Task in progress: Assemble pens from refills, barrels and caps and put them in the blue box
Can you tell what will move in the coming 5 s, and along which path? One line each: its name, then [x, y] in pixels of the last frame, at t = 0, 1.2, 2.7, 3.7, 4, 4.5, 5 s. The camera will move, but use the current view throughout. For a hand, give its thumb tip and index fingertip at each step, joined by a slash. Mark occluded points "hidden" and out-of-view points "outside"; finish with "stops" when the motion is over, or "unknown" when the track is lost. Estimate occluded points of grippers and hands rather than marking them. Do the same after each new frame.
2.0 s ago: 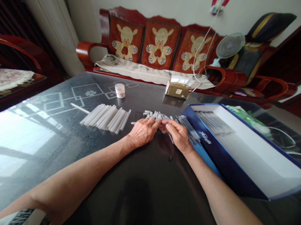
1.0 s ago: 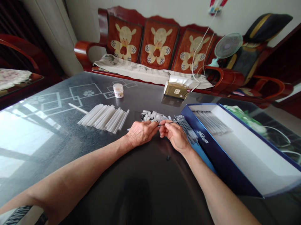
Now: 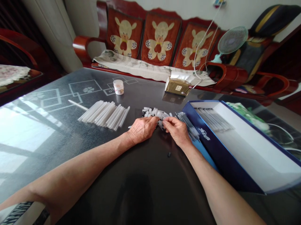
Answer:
small black pen end plug: [169, 154] [165, 126] [162, 126] stops
left hand: [156, 124]/[157, 121] [159, 127]/[158, 124] [161, 129]/[160, 127] [161, 131]/[159, 129] stops
right hand: [163, 121]/[163, 121] [166, 127]/[167, 124] [164, 128]/[163, 127] [165, 127]/[163, 131] stops

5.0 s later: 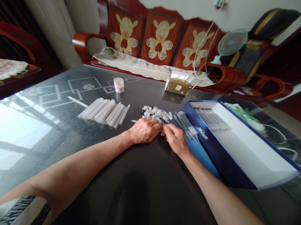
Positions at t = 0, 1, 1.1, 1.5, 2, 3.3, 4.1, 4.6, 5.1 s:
translucent white pen barrel: [147, 123] [147, 114] [145, 110] [146, 116] [146, 118] [152, 120] [152, 123] stops
translucent pen cap: hidden hidden hidden hidden [159, 120] [165, 118] [165, 121] [163, 123] [162, 123]
left hand: [161, 130]/[158, 128] [151, 108]/[153, 107] [149, 109]/[152, 106] [153, 114]/[154, 111] [153, 115]/[154, 111] [158, 123]/[160, 118] [157, 124]/[155, 127] [158, 125]/[156, 128] [158, 125]/[155, 124]
right hand: [164, 126]/[161, 130] [167, 126]/[164, 124] [169, 125]/[167, 123] [163, 121]/[161, 119] [161, 121]/[161, 121] [166, 119]/[168, 115] [165, 124]/[163, 118] [166, 123]/[163, 123] [164, 121]/[162, 123]

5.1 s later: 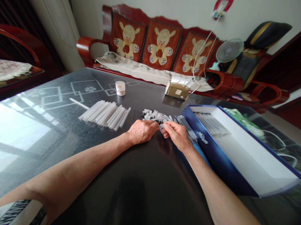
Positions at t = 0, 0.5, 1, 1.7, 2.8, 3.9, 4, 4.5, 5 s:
translucent white pen barrel: [152, 127] [161, 127] [213, 109] hidden hidden hidden hidden hidden hidden
translucent white pen barrel: [126, 117] [126, 117] [126, 117] [126, 117] [132, 120] [146, 127] [149, 130] [152, 130] [150, 124]
left hand: [159, 129]/[155, 128] [160, 131]/[160, 126] [154, 122]/[159, 111] [153, 123]/[157, 120] [136, 108]/[139, 106] [146, 130]/[151, 130] [151, 133]/[152, 132] [156, 134]/[160, 134] [152, 127]/[161, 121]
right hand: [164, 125]/[162, 127] [163, 131]/[160, 132] [219, 116]/[216, 118] [220, 116]/[217, 119] [170, 130]/[166, 129] [175, 127]/[172, 124] [175, 127]/[172, 124] [174, 128]/[171, 125] [171, 128]/[165, 123]

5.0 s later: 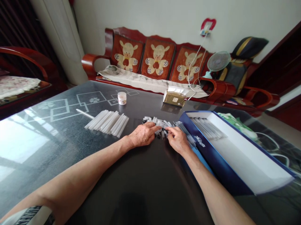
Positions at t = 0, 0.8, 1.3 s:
right hand: [170, 133]/[164, 129] [176, 129]/[173, 128] [179, 133]/[180, 135]

